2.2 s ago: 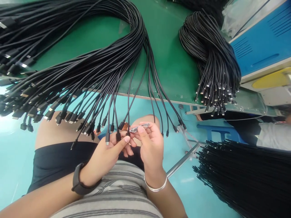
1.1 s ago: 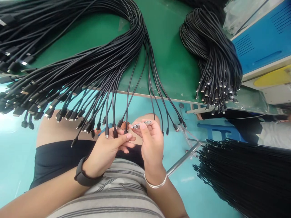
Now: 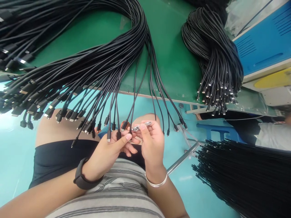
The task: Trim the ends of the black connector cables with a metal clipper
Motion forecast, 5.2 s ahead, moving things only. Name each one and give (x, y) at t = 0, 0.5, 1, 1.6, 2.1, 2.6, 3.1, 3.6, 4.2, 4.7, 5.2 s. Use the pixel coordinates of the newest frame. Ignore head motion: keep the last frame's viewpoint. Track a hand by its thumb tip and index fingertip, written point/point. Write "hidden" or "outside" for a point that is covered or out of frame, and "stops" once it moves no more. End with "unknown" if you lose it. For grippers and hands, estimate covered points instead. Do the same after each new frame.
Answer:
metal nail clipper: (141, 127) (146, 124) (170, 123) (147, 120) (147, 120) (146, 121) (144, 121) (149, 120) (141, 127) stops
black connector cable: (134, 102) (136, 99) (155, 104) hidden hidden hidden hidden hidden hidden hidden hidden
black connector cable: (134, 104) (136, 101) (140, 100) (140, 95) (139, 94) (138, 95) (138, 96) (142, 99) (154, 104) hidden hidden
black connector cable: hidden hidden (122, 106) (119, 102) (118, 101) (117, 103) (117, 104) (117, 105) (122, 105) stops
left hand: (135, 134)/(134, 137) (127, 123)/(128, 121) (139, 125)/(141, 126) (139, 126)/(139, 127) (139, 126)/(140, 129) (138, 127)/(130, 130) (137, 126)/(130, 129) (126, 135)/(129, 128) (132, 134)/(132, 136) (130, 133)/(131, 137) (133, 134)/(125, 136)
right hand: (142, 123)/(142, 125) (145, 122)/(146, 122) (167, 121)/(170, 119) (148, 118)/(148, 117) (150, 115)/(148, 118) (148, 119)/(147, 119) (146, 118)/(144, 118) (150, 119)/(149, 119) (143, 127)/(143, 124) (138, 125)/(139, 122) (142, 122)/(141, 122)

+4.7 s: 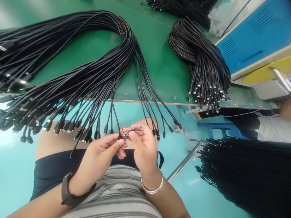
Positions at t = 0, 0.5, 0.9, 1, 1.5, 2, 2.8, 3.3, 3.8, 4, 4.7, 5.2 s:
metal nail clipper: (131, 131) (133, 131) (133, 129) (134, 129) (132, 130) (132, 130) (143, 126) (148, 126) (136, 129) (135, 129) (136, 128) (134, 130)
black connector cable: (115, 112) (114, 113) (116, 113) (116, 112) (118, 112) (121, 112) (128, 110) (143, 109) hidden hidden hidden hidden
black connector cable: hidden hidden hidden hidden hidden (115, 113) (121, 112) (126, 112) stops
black connector cable: hidden hidden hidden hidden hidden hidden (113, 112) (122, 112) stops
left hand: (125, 139)/(126, 143) (127, 140)/(120, 143) (128, 139)/(124, 142) (127, 139)/(128, 140) (125, 140)/(127, 141) (126, 139)/(123, 145) (124, 133)/(124, 126) (132, 136)/(132, 136) (130, 137)/(128, 139) (129, 137)/(128, 139) (131, 137)/(128, 140) (131, 138)/(121, 140)
right hand: (130, 130)/(132, 128) (135, 128)/(135, 127) (134, 127)/(134, 127) (135, 126)/(135, 126) (133, 126)/(132, 127) (131, 130)/(133, 127) (140, 127)/(142, 124) (145, 127)/(146, 123) (137, 127)/(137, 126) (135, 127)/(136, 126) (136, 124)/(137, 127) (134, 127)/(134, 127)

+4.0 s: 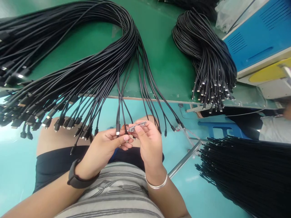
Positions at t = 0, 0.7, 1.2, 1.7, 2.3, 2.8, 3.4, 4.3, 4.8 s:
metal nail clipper: (137, 127) (138, 126) (135, 128) (134, 128) (138, 125) (134, 121) (133, 119) stops
left hand: (131, 135)/(129, 137) (132, 135)/(130, 138) (132, 136)/(122, 138) (131, 136)/(121, 138) (120, 124)/(126, 126) (127, 127)/(124, 127) (126, 127)/(125, 128) (128, 131)/(117, 129) (128, 130)/(117, 129)
right hand: (137, 125)/(137, 124) (138, 122)/(138, 125) (136, 125)/(136, 125) (134, 125)/(134, 125) (138, 123)/(138, 122) (133, 120)/(136, 118) (133, 116)/(134, 115) (129, 117)/(130, 117) (130, 116)/(131, 117)

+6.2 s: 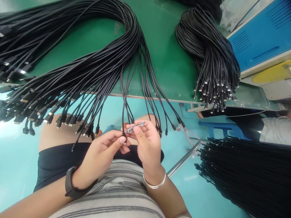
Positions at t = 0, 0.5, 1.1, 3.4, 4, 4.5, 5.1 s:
metal nail clipper: (135, 127) (137, 127) (136, 130) hidden (128, 115) (116, 116) (126, 120)
small bunch of black cables: hidden hidden hidden hidden (99, 102) (95, 105) (102, 109)
left hand: (127, 137)/(128, 141) (129, 138)/(126, 143) (129, 137)/(119, 141) unknown
right hand: (135, 125)/(135, 124) (139, 124)/(138, 124) (136, 129)/(138, 128) (92, 166)/(100, 151) (129, 111)/(133, 111) (115, 114)/(118, 112) (123, 118)/(127, 116)

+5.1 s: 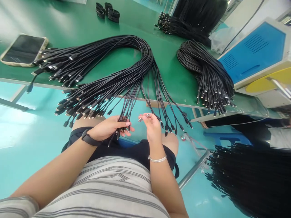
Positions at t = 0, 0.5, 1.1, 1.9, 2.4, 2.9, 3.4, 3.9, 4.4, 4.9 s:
metal nail clipper: (144, 117) (141, 118) (144, 118) (144, 119) (143, 120) (146, 119) (155, 118) (155, 119) (145, 116) (145, 121)
left hand: (132, 123)/(131, 126) (135, 125)/(133, 127) (137, 125)/(135, 128) (139, 126)/(136, 129) (141, 127)/(136, 129) (141, 128)/(135, 130) (133, 124)/(133, 124) (134, 122)/(139, 123) (138, 125)/(136, 126) (140, 126)/(134, 127)
right hand: (143, 115)/(144, 115) (142, 116)/(144, 116) (145, 116)/(145, 116) (145, 117)/(145, 118) (143, 118)/(143, 118) (147, 116)/(147, 118) (151, 118)/(152, 117) (151, 119)/(153, 117) (145, 114)/(145, 113) (147, 120)/(147, 119)

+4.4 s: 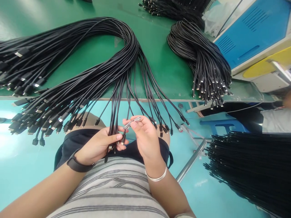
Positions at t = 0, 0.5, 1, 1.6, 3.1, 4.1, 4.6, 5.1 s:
metal nail clipper: (132, 123) (134, 128) (133, 128) (134, 127) (137, 128) (133, 129) stops
left hand: (126, 133)/(124, 134) (128, 134)/(122, 135) (128, 135)/(123, 135) (127, 133)/(126, 135) (125, 135)/(125, 134) (129, 136)/(122, 140) (129, 136)/(122, 139) (130, 137)/(123, 137)
right hand: (131, 121)/(132, 119) (135, 126)/(136, 125) (135, 125)/(136, 124) (135, 124)/(136, 124) (139, 129)/(139, 124) (133, 126)/(135, 126) (133, 125)/(133, 125) (131, 127)/(132, 126)

